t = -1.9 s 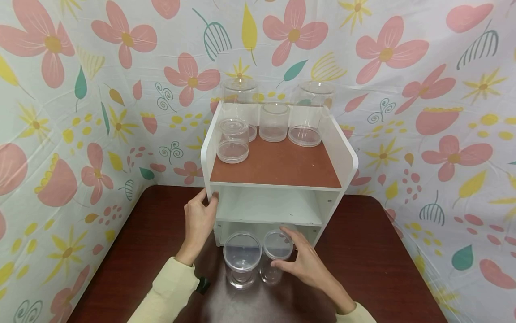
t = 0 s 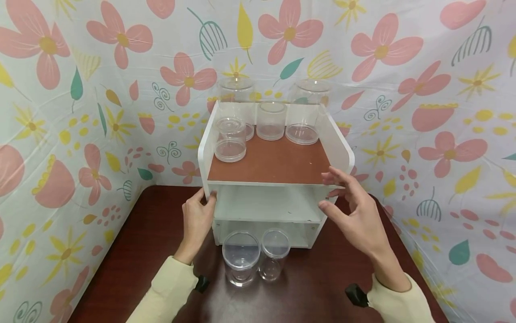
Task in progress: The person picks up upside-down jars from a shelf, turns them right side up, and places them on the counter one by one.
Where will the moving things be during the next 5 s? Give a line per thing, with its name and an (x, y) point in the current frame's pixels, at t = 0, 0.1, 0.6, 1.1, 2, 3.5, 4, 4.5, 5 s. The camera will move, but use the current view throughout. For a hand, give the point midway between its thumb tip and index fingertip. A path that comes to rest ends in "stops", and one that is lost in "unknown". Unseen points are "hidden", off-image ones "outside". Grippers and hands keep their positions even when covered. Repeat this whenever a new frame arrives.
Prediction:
tall clear plastic jar: (307, 112) (307, 112) (307, 112) (307, 112) (305, 110) (310, 110) (320, 108) (330, 116) (339, 128)
right hand: (333, 186) (333, 181) (327, 164) (310, 146) (322, 100) (325, 86) (339, 86) (356, 93) (372, 108)

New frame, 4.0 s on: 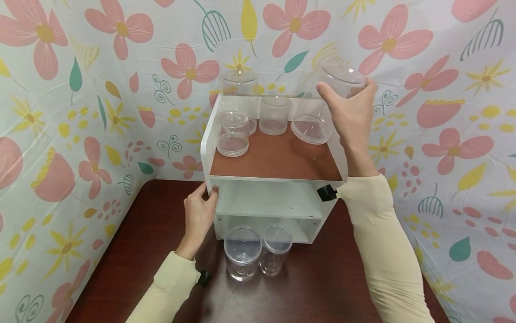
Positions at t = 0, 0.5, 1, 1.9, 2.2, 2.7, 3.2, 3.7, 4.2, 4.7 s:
tall clear plastic jar: (326, 103) (337, 111) (345, 124) (352, 173) (351, 187) (345, 200) (334, 210) (326, 216) (319, 217) (311, 220)
left hand: (226, 187) (225, 187) (225, 189) (225, 188) (225, 187) (225, 184) (225, 185) (216, 190) (256, 214) (277, 231)
right hand: (346, 80) (364, 88) (381, 104) (392, 152) (388, 165) (382, 183) (371, 192) (363, 196) (354, 201) (344, 204)

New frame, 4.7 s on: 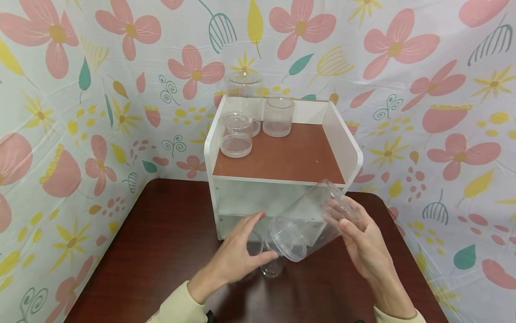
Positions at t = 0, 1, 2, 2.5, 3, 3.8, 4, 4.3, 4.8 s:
tall clear plastic jar: (313, 222) (302, 224) (283, 220) (267, 217) (247, 213) (206, 214) (201, 214) (190, 214) (192, 223)
left hand: (279, 232) (286, 237) (263, 228) (244, 222) (222, 214) (193, 203) (190, 201) (184, 199) (195, 207)
right hand: (347, 207) (337, 211) (355, 199) (345, 195) stops

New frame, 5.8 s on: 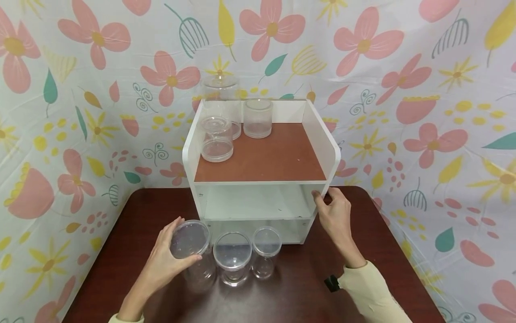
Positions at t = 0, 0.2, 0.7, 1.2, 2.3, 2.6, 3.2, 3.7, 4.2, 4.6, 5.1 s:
left hand: (201, 237) (201, 237) (204, 237) (208, 239) (205, 234) (203, 231) (200, 223) (191, 201) (182, 163) (199, 131) (215, 114)

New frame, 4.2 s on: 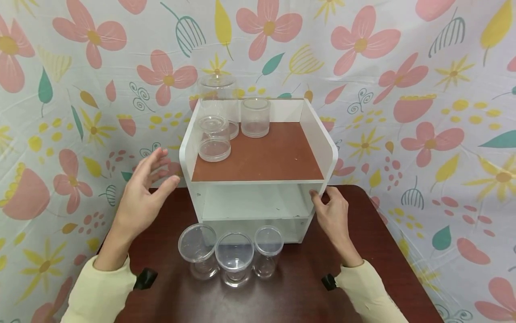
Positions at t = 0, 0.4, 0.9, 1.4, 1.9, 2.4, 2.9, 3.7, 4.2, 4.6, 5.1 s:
short clear plastic jar: (214, 138) (214, 138) (214, 138) (214, 138) (213, 139) (213, 139) (214, 140) (220, 153) (225, 166) (229, 185) (234, 201)
left hand: (178, 163) (196, 130) (212, 113) (218, 118) unknown

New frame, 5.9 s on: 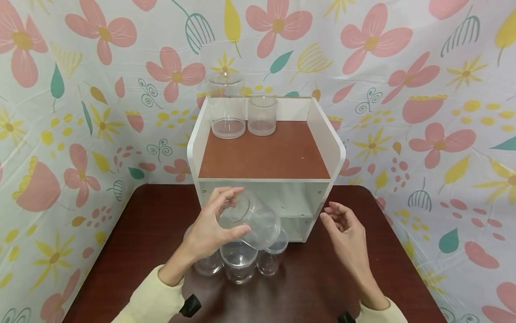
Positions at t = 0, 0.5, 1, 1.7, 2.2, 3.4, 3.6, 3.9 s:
short clear plastic jar: (251, 220) (260, 226) (269, 231) (273, 234) (274, 233) (294, 229) (298, 228) (303, 229)
left hand: (255, 209) (263, 213) (271, 219) (274, 222) (273, 221) (225, 207) (215, 206) (207, 202)
right hand: (334, 209) (312, 223) (294, 237) (289, 239) (292, 237) (310, 231) (315, 230) (322, 229)

